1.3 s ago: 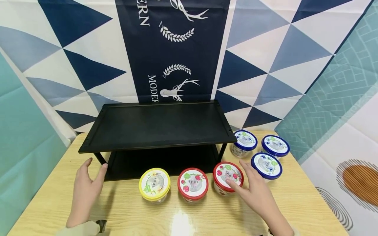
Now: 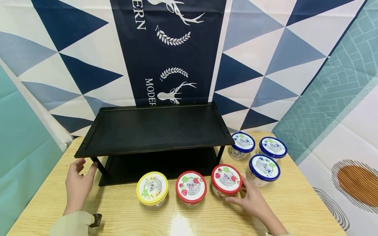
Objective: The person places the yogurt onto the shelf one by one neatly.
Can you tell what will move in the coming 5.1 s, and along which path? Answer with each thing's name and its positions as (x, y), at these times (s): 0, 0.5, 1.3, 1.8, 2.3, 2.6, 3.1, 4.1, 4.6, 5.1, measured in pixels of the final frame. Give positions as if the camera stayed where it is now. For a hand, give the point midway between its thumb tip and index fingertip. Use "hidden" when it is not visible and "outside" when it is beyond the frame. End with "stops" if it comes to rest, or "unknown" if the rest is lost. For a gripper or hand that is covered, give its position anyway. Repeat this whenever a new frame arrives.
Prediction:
red-lidded strawberry yogurt cup: (226, 182) (226, 181) (226, 180) (225, 180) (225, 180) (225, 180) (228, 177) (234, 170) (235, 168) (237, 165)
left hand: (93, 161) (97, 158) (99, 154) stops
right hand: (237, 186) (235, 186) (233, 183) (234, 183) (233, 182) (234, 183) (236, 179) (242, 171) (242, 167) (245, 166)

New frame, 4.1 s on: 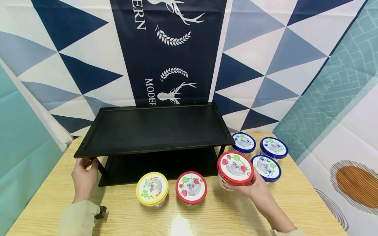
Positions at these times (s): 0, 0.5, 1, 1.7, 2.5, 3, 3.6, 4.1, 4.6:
red-lidded strawberry yogurt cup: (234, 171) (235, 169) (237, 166) (236, 160) (233, 155) (231, 152) (225, 145) (220, 141) (216, 136)
right hand: (243, 172) (243, 167) (245, 166) (244, 161) (241, 157) (238, 152) (232, 146) (228, 142) (223, 136)

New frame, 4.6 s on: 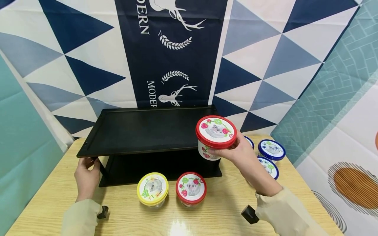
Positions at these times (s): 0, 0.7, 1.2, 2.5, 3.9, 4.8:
red-lidded strawberry yogurt cup: (216, 136) (206, 132) (197, 128) (174, 123) (161, 122) (152, 119)
right hand: (223, 136) (213, 132) (205, 129) (183, 123) (170, 121) (160, 118)

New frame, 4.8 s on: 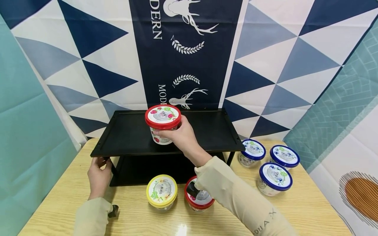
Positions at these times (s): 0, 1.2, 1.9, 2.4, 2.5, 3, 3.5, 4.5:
red-lidded strawberry yogurt cup: (163, 123) (151, 125) (147, 126) (145, 126) (145, 126) (142, 126) (140, 125) hidden
right hand: (172, 122) (157, 124) (154, 124) (153, 124) (153, 124) (150, 124) (147, 124) unknown

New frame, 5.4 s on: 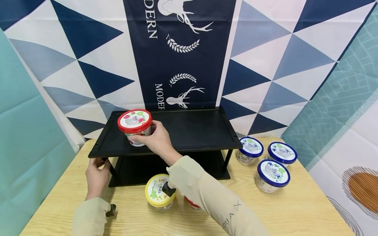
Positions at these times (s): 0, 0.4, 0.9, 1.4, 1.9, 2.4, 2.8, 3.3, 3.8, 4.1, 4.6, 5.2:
red-lidded strawberry yogurt cup: (191, 203) (191, 203) (191, 203) (191, 203) (191, 203) (191, 203) (191, 203) (191, 203) (191, 203) (191, 203) (203, 193) (204, 193)
right hand: (148, 128) (160, 128) (181, 131) (200, 139) (215, 154) (223, 169) (224, 178) (220, 186) (215, 190) (214, 192) (210, 194) (207, 193)

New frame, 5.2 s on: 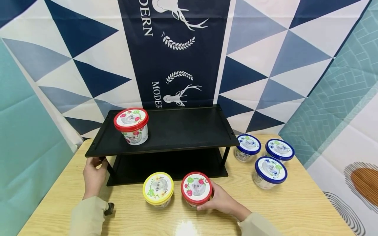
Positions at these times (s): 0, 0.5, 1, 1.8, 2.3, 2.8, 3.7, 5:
red-lidded strawberry yogurt cup: (197, 189) (196, 189) (196, 190) (199, 188) (202, 182) (205, 176) (208, 170) (210, 164)
right hand: (204, 190) (203, 190) (203, 190) (207, 188) (210, 181) (214, 176) (217, 170) (220, 164)

